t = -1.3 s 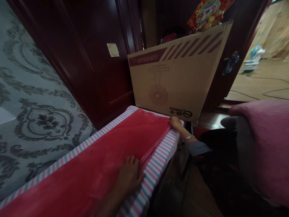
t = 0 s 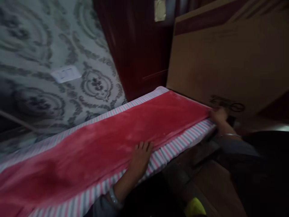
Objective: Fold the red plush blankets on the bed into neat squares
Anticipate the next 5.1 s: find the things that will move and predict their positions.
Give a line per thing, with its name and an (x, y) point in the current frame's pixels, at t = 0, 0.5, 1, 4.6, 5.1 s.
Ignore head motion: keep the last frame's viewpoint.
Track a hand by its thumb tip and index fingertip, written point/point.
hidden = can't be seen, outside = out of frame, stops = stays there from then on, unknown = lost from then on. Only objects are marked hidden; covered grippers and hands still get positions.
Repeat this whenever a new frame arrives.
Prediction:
red plush blanket: (113, 142) (134, 138) (116, 149) (125, 144) (116, 149)
left hand: (145, 153)/(152, 144) (120, 173)/(123, 163) outside outside outside
right hand: (208, 110)/(210, 108) (156, 142)/(152, 132) (135, 168)/(125, 160) unknown

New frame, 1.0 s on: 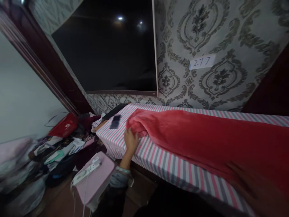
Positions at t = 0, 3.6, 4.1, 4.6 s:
red plush blanket: (226, 143) (217, 146) (209, 143) (225, 143)
left hand: (137, 133)/(134, 129) (133, 116)/(131, 115) (126, 127)/(123, 127) (121, 128)/(120, 129)

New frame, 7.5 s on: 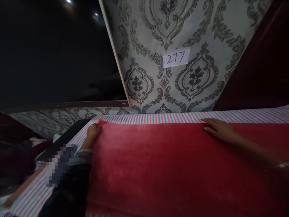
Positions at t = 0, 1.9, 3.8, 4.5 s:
red plush blanket: (199, 166) (193, 168) (222, 169) (209, 159)
left hand: (101, 125)/(100, 127) (81, 166)/(79, 167) unknown
right hand: (203, 127)/(201, 122) (197, 208)/(184, 199) outside outside

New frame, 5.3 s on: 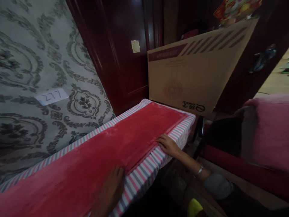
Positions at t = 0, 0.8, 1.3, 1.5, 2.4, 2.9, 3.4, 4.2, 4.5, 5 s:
red plush blanket: (102, 157) (111, 152) (111, 154) (105, 155) (116, 157) (120, 151) (121, 149) (118, 156) (117, 147) (112, 144)
left hand: (121, 175)/(125, 172) (136, 169)/(142, 154) (138, 169)/(144, 156) (137, 169)/(141, 158) (103, 134)/(103, 135) (106, 130)/(104, 135) (103, 128)/(101, 130) (107, 129)/(104, 134) (107, 129)/(104, 133) (145, 141)/(144, 141)
right hand: (160, 142)/(154, 141) (180, 114)/(181, 114) stops

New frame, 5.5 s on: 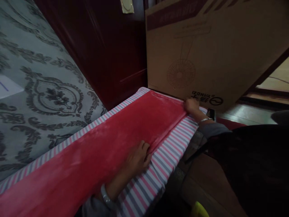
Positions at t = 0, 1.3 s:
red plush blanket: (97, 157) (89, 171)
left hand: (149, 153)/(150, 149) (135, 196)/(136, 176)
right hand: (181, 101)/(182, 101) (205, 111)/(208, 108)

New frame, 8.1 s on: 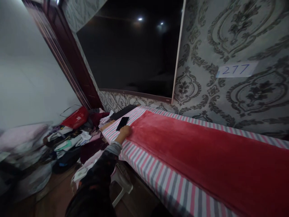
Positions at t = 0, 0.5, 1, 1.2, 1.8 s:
red plush blanket: (217, 157) (249, 170) outside outside (277, 185)

